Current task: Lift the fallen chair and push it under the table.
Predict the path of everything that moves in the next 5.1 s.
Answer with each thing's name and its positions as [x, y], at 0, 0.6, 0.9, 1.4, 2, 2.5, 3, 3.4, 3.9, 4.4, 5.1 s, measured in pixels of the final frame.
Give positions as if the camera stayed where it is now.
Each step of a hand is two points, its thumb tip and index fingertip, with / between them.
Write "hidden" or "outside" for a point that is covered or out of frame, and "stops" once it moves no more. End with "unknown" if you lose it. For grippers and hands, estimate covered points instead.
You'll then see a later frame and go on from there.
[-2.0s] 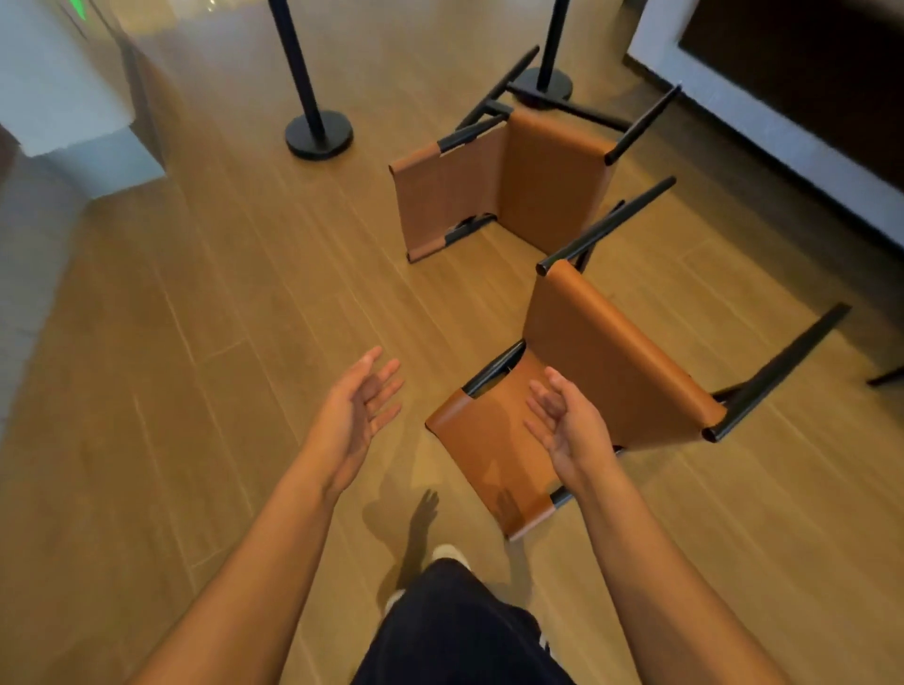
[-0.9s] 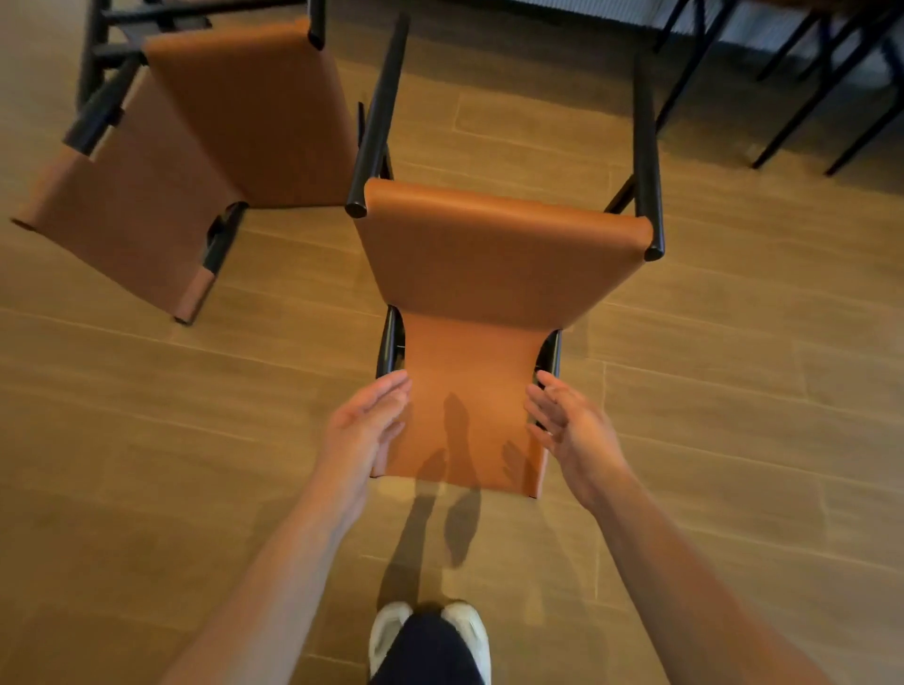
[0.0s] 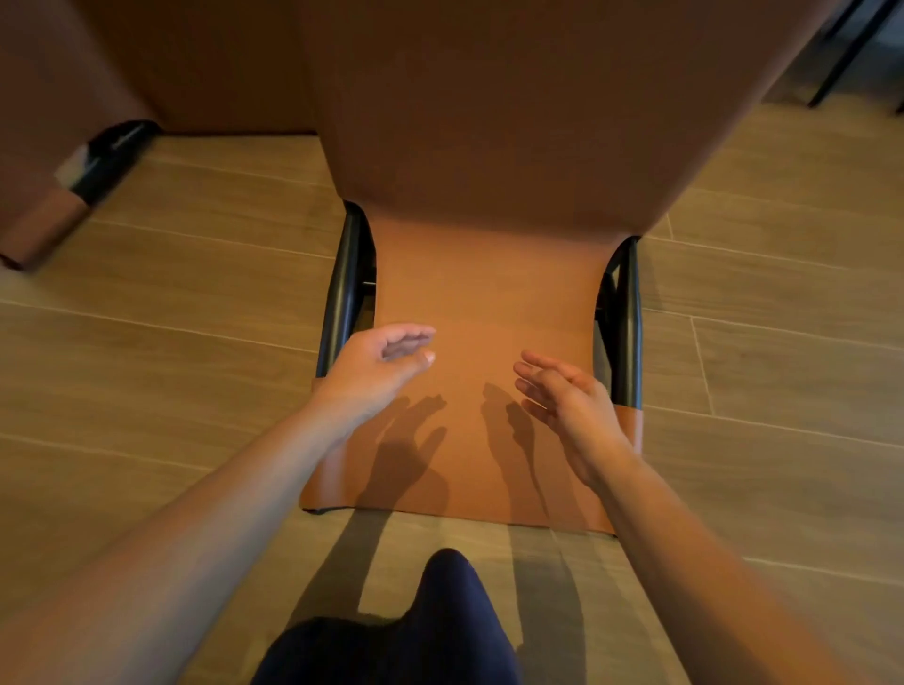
tan leather chair with black frame: [494, 226] [494, 226] [494, 226] [488, 238] [489, 241] [491, 235] [500, 189] [533, 64] outside outside outside
left hand: [434, 353]/[440, 326] [433, 454]/[449, 412] [419, 493]/[442, 439] [410, 497]/[433, 455] [410, 502]/[437, 459] [392, 502]/[439, 460] [386, 467]/[448, 423] [400, 337]/[490, 289] outside outside outside
right hand: [526, 368]/[518, 355] [488, 442]/[483, 405] [472, 483]/[471, 430] [466, 512]/[469, 442] [486, 514]/[459, 459] [495, 514]/[456, 469] [522, 484]/[466, 437] [619, 366]/[524, 300] outside outside outside

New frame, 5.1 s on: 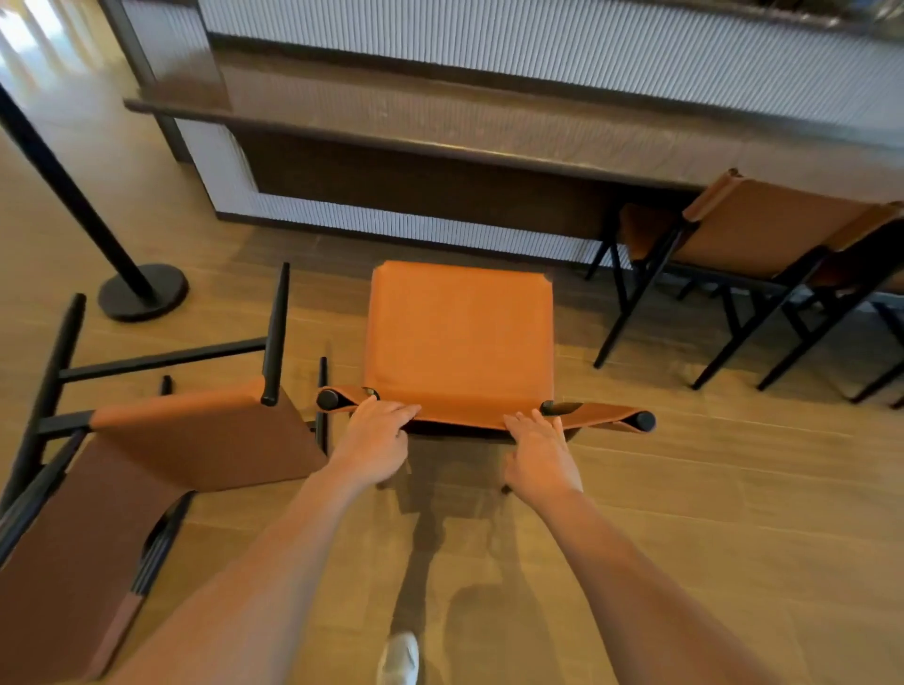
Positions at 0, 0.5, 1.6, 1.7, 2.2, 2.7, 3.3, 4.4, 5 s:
tan leather chair with black frame: [460, 374] [457, 315] [455, 296] [456, 299] [463, 293] [473, 255] [476, 222] [480, 170] [480, 157]
left hand: [398, 419]/[419, 398] [405, 347]/[425, 314] [419, 303]/[417, 310] [423, 298]/[420, 306] [429, 289]/[421, 294] [430, 220]/[425, 230] [436, 179]/[425, 197] [435, 128]/[430, 142] [437, 120]/[435, 128]
right hand: [508, 444]/[507, 406] [509, 354]/[502, 325] [528, 301]/[527, 310] [529, 299]/[527, 311] [534, 302]/[536, 309] [535, 238]/[550, 251] [531, 186]/[538, 195] [527, 132]/[524, 134] [526, 128]/[522, 131]

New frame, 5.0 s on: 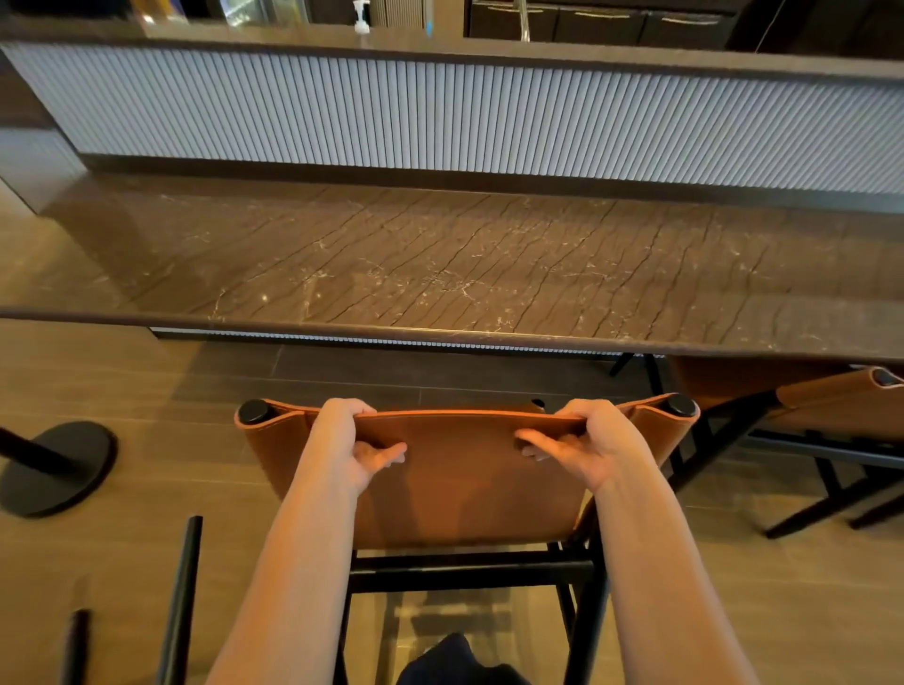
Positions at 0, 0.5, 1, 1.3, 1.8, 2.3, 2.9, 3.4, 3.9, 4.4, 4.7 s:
tan leather chair with black frame: [463, 494] [496, 453] [568, 366] [563, 382] [551, 397] [542, 402] [542, 400] [545, 398] [571, 418] stops
right hand: [544, 422]/[536, 417] [590, 372]/[585, 363] [665, 296]/[670, 287] [649, 358]/[649, 348] [643, 388]/[641, 377] [623, 398]/[627, 386] [625, 397]/[624, 387] [624, 392]/[616, 393] [622, 416]/[608, 412] [565, 594]/[535, 599] outside

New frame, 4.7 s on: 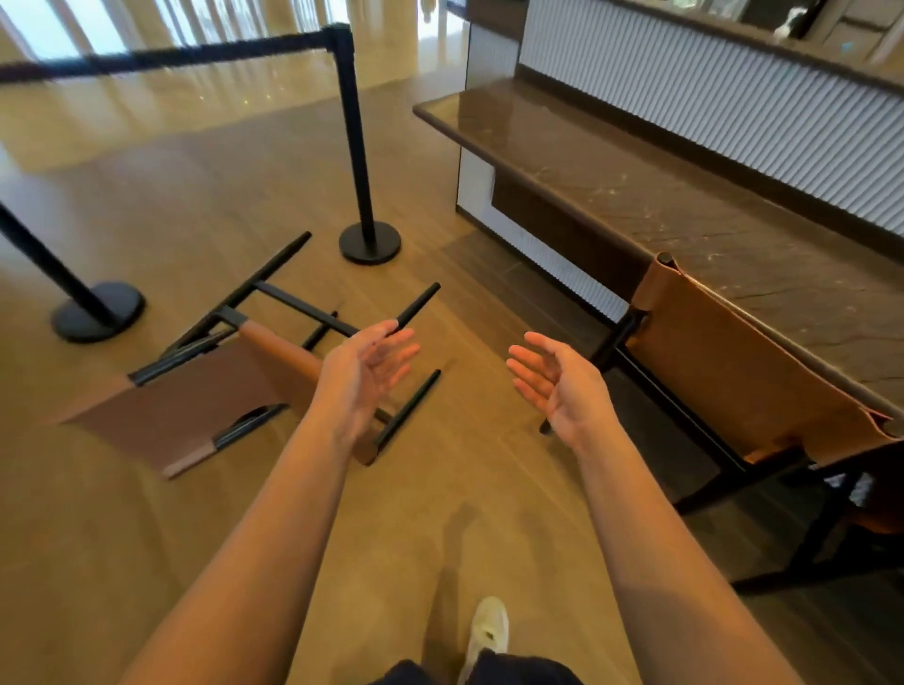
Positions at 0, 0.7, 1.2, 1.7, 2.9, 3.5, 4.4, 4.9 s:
left hand: [382, 330]/[400, 323] outside outside outside outside outside/[21, 401] [103, 432]/[110, 431] [74, 421]/[70, 424]
right hand: [542, 343]/[524, 337] [176, 407]/[151, 407] [72, 359]/[46, 360] outside outside [24, 444]/[27, 432] [108, 442]/[117, 441] [92, 436]/[94, 433]

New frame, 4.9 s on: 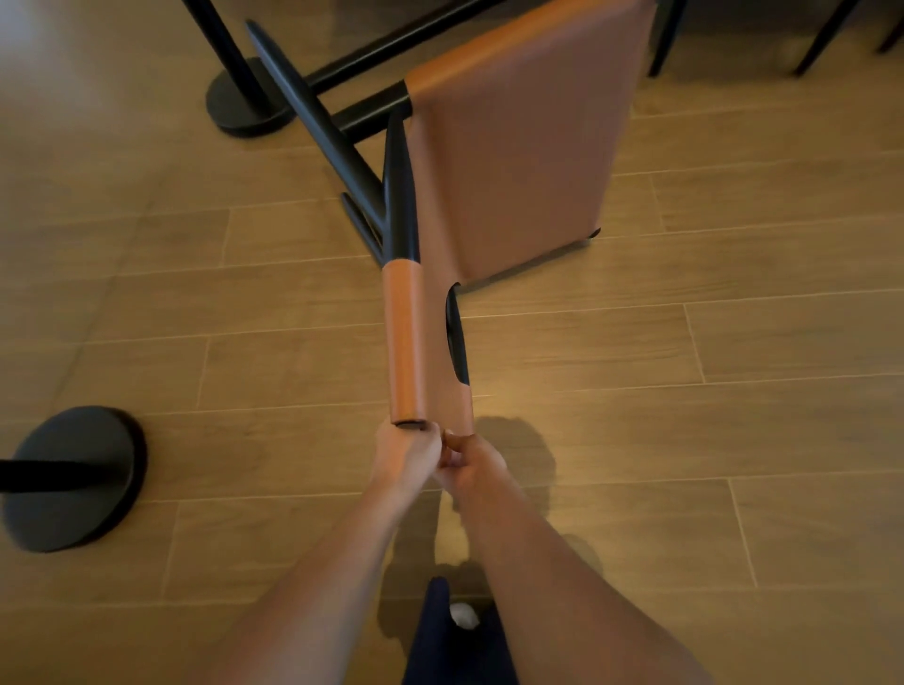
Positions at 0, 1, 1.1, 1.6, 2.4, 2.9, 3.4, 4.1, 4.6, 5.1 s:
tan leather chair with black frame: [441, 198] [420, 23] [417, 5] outside outside outside outside outside outside outside
left hand: [428, 429]/[434, 434] outside outside outside outside outside outside outside outside outside
right hand: [437, 440]/[439, 431] [468, 59]/[419, 85] [466, 1]/[419, 29] outside outside outside outside outside outside outside

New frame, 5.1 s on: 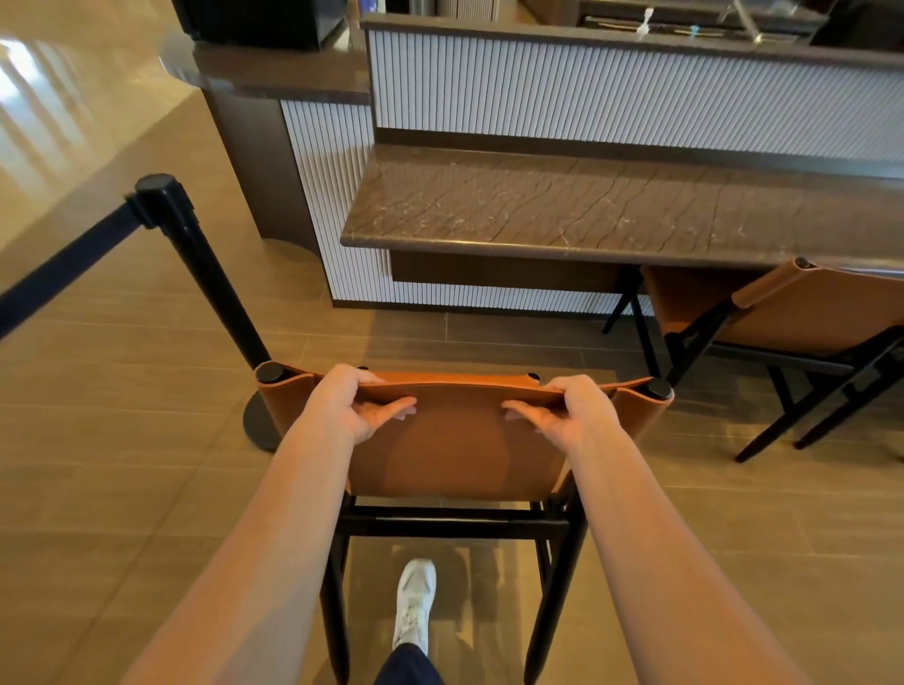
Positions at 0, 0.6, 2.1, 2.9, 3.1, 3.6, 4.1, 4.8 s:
tan leather chair with black frame: [455, 459] [452, 358] [504, 243] [496, 278] [494, 276] [501, 277] [500, 277] [517, 274]
left hand: [390, 388]/[392, 385] [402, 290]/[406, 289] [467, 237]/[465, 237] [464, 268]/[461, 276] [448, 260]/[452, 275] [451, 273]/[451, 283] [448, 282]/[441, 284] [476, 275]/[472, 274]
right hand: [533, 391]/[541, 386] [526, 295]/[538, 300] [557, 242]/[556, 236] [558, 288]/[558, 289] [560, 279]/[559, 285] [571, 285]/[568, 290] [574, 300]/[578, 294] [600, 294]/[604, 290]

